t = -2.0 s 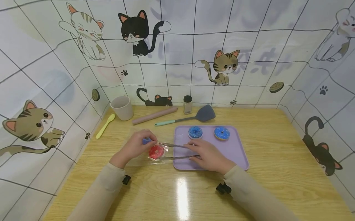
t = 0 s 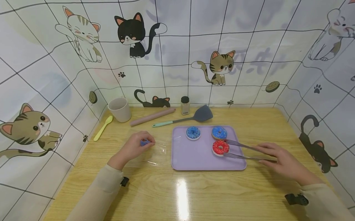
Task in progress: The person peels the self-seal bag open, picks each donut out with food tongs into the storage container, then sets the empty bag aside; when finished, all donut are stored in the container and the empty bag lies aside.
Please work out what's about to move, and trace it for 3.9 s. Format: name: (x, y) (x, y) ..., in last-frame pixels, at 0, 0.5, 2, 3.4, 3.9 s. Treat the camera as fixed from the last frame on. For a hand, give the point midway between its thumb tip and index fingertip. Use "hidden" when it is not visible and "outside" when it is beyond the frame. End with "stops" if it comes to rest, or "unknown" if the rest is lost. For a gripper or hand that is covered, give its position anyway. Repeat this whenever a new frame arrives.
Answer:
metal food tongs: (248, 152) (251, 154) (219, 150) (183, 150) (172, 147)
right hand: (259, 155) (261, 157) (228, 153) (190, 151) (182, 149)

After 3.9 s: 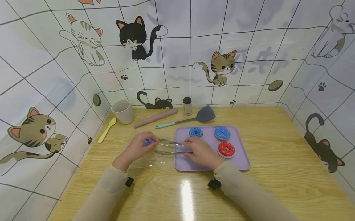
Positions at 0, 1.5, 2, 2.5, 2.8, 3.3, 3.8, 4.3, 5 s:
metal food tongs: (174, 148) (170, 146) (177, 150) (188, 153) (198, 152) (213, 158) (221, 158) (222, 159) (242, 147)
blue frosted donut: (148, 143) (148, 143) (155, 148) (163, 149) (172, 147) (186, 153) (193, 152) stops
clear plastic self-seal bag: (153, 152) (153, 152) (153, 152) (152, 153) (152, 153) (149, 155) (146, 156) stops
left hand: (160, 144) (160, 145) (160, 145) (159, 146) (157, 146) (155, 147) (151, 149) (150, 148) (152, 151)
right hand: (184, 149) (178, 147) (185, 152) (196, 154) (205, 154) (220, 160) (228, 160) (230, 161) (250, 151)

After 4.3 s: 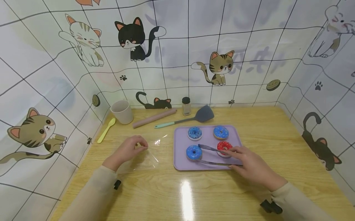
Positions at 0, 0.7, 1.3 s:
metal food tongs: (221, 158) (240, 146) (260, 139)
right hand: (228, 160) (248, 150) (268, 145)

